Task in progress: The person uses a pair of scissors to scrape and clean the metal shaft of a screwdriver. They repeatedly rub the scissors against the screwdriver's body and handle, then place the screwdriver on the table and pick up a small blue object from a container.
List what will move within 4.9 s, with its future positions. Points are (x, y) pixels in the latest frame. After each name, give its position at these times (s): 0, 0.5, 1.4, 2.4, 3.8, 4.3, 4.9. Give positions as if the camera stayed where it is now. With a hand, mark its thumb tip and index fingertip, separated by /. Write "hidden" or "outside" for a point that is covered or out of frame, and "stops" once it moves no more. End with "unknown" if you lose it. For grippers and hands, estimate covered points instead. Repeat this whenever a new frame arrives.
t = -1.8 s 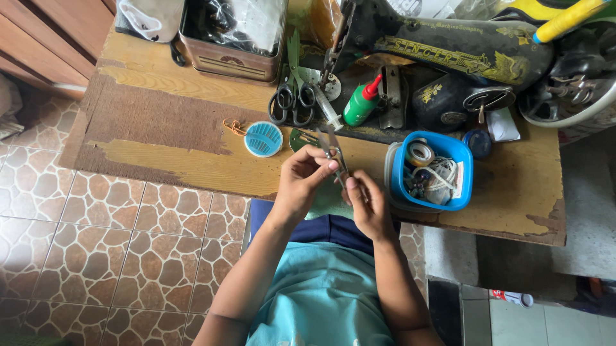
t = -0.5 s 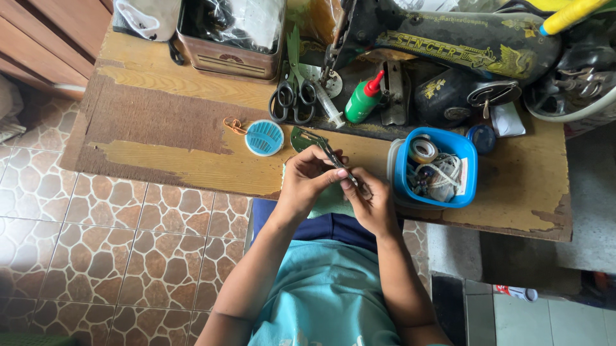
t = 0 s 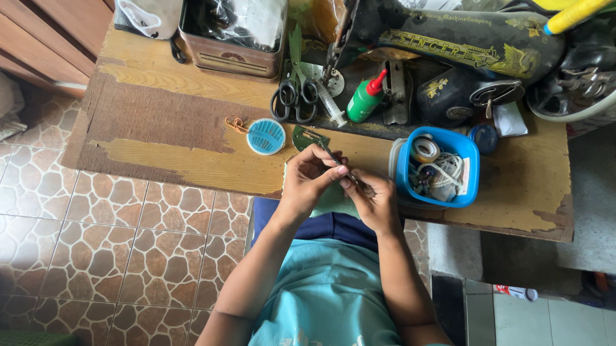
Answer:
small metal thread snips: (343, 167) (343, 168) (343, 169) (338, 160) (344, 151) (353, 156) (351, 155)
left hand: (344, 171)/(331, 165) (343, 170)/(332, 165) (343, 170)/(337, 165) (336, 159)/(343, 143) (339, 154)/(349, 137) (345, 157)/(348, 150) (345, 155)/(349, 154)
right hand: (344, 181)/(342, 174) (343, 181)/(342, 172) (341, 181)/(341, 167) (341, 183)/(345, 173) (346, 178)/(355, 155) (351, 173)/(349, 166) (353, 175)/(346, 174)

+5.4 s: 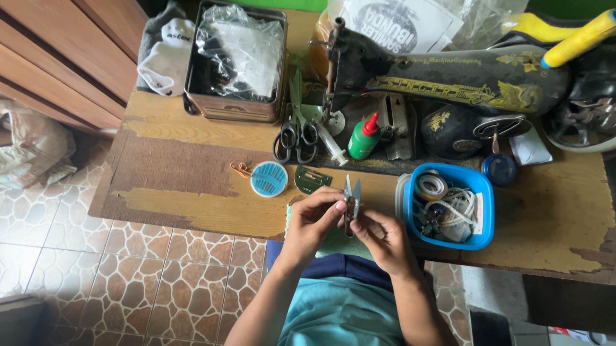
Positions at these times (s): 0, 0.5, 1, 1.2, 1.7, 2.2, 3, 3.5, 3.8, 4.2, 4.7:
small metal thread snips: (351, 205) (353, 211) (353, 212) (353, 211) (356, 215) (351, 215) (346, 217) (342, 217) (340, 217) (344, 216) (341, 223)
left hand: (343, 206)/(349, 202) (347, 212)/(355, 207) (353, 216)/(358, 211) (353, 215)/(359, 209) (361, 230)/(365, 207) (359, 225)/(365, 215) (342, 217)/(350, 210) (340, 215)/(347, 207) (339, 217)/(345, 207) (338, 216)/(343, 199) (333, 217)/(334, 216)
right hand: (354, 225)/(346, 218) (351, 235)/(347, 220) (350, 234)/(345, 221) (350, 233)/(346, 219) (353, 235)/(353, 221) (352, 234)/(350, 231) (349, 235)/(346, 219) (343, 231)/(343, 216) (340, 230)/(341, 217) (341, 233)/(343, 221) (337, 237)/(340, 227)

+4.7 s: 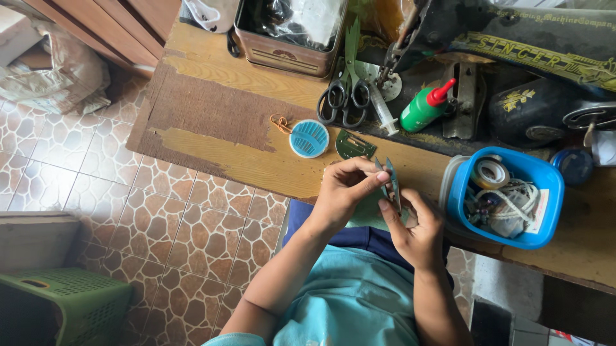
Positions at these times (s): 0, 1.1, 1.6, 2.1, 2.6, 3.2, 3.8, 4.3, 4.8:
left hand: (383, 177)/(383, 175) (390, 185)/(399, 164) (389, 182)/(398, 168) (389, 180)/(397, 169) (389, 183)/(398, 172) (390, 184)/(396, 173) (391, 183)/(398, 171) stops

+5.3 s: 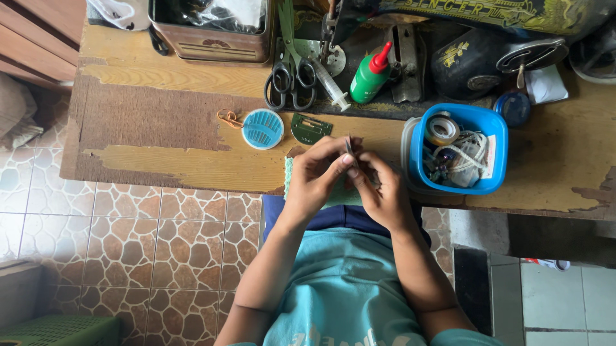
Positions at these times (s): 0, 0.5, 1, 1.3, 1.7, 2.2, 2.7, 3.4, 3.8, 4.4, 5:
small metal thread snips: (351, 155) (358, 152) (349, 153) (347, 152) (342, 152) (341, 151) (345, 151) (363, 145) (344, 138) (364, 126) (360, 127)
left hand: (351, 158)/(357, 142) (356, 157)/(362, 138) (334, 143)/(348, 126) (328, 141)/(346, 123) (316, 137)/(337, 119) (319, 136)/(338, 119) (324, 137)/(343, 121) (348, 145)/(359, 141) (338, 138)/(345, 120) (360, 151)/(362, 132) (358, 150)/(362, 130)
right hand: (352, 170)/(351, 164) (356, 171)/(356, 163) (350, 174)/(349, 162) (351, 177)/(350, 164) (350, 176)/(351, 178) (348, 176)/(350, 173) (350, 175)/(351, 160) (369, 163)/(364, 146) (358, 164)/(356, 140) (356, 165)/(371, 138) (359, 161)/(373, 132)

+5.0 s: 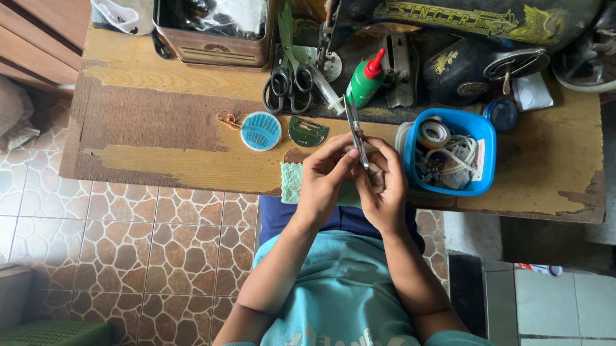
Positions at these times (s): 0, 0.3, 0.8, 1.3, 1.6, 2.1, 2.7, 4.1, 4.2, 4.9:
small metal thread snips: (357, 134) (356, 132) (350, 131) (353, 139) (349, 136) (346, 140) (346, 140) (335, 145) (334, 145) (339, 148)
left hand: (355, 155)/(359, 136) (356, 155)/(359, 134) (351, 153)/(356, 132) (354, 156)/(353, 129) (346, 151)/(356, 135) (345, 152)/(353, 138) (343, 152)/(353, 138) (323, 140)/(337, 125) (322, 141)/(336, 126) (333, 149)/(344, 131)
right hand: (356, 167)/(370, 138) (359, 166)/(369, 139) (362, 165)/(363, 146) (362, 164)/(354, 166) (356, 166)/(351, 167) (354, 167)/(349, 169) (352, 167)/(350, 170) (347, 171)/(351, 175) (346, 172)/(350, 175) (354, 174)/(345, 169)

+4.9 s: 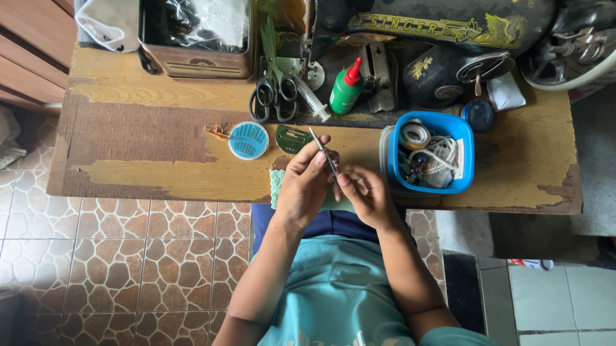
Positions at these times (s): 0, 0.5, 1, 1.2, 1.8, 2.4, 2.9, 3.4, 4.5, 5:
small metal thread snips: (325, 155) (341, 154) (337, 155) (332, 154) (319, 157) (320, 141) (315, 137) (331, 140) (335, 137) (335, 137)
left hand: (319, 156)/(329, 139) (324, 158)/(332, 141) (326, 158)/(327, 143) (325, 157)/(322, 146) (307, 158)/(301, 149) (316, 163)/(310, 150) (320, 161)/(313, 146) (337, 158)/(337, 146) (421, 148)/(419, 139) (426, 143)/(425, 132)
right hand: (341, 179)/(333, 176) (348, 170)/(351, 164) (341, 170)/(334, 158) (341, 171)/(337, 152) (330, 174)/(322, 160) (331, 160)/(331, 141) (337, 158)/(331, 133) (356, 167)/(354, 148) (421, 172)/(429, 156) (440, 149)/(449, 141)

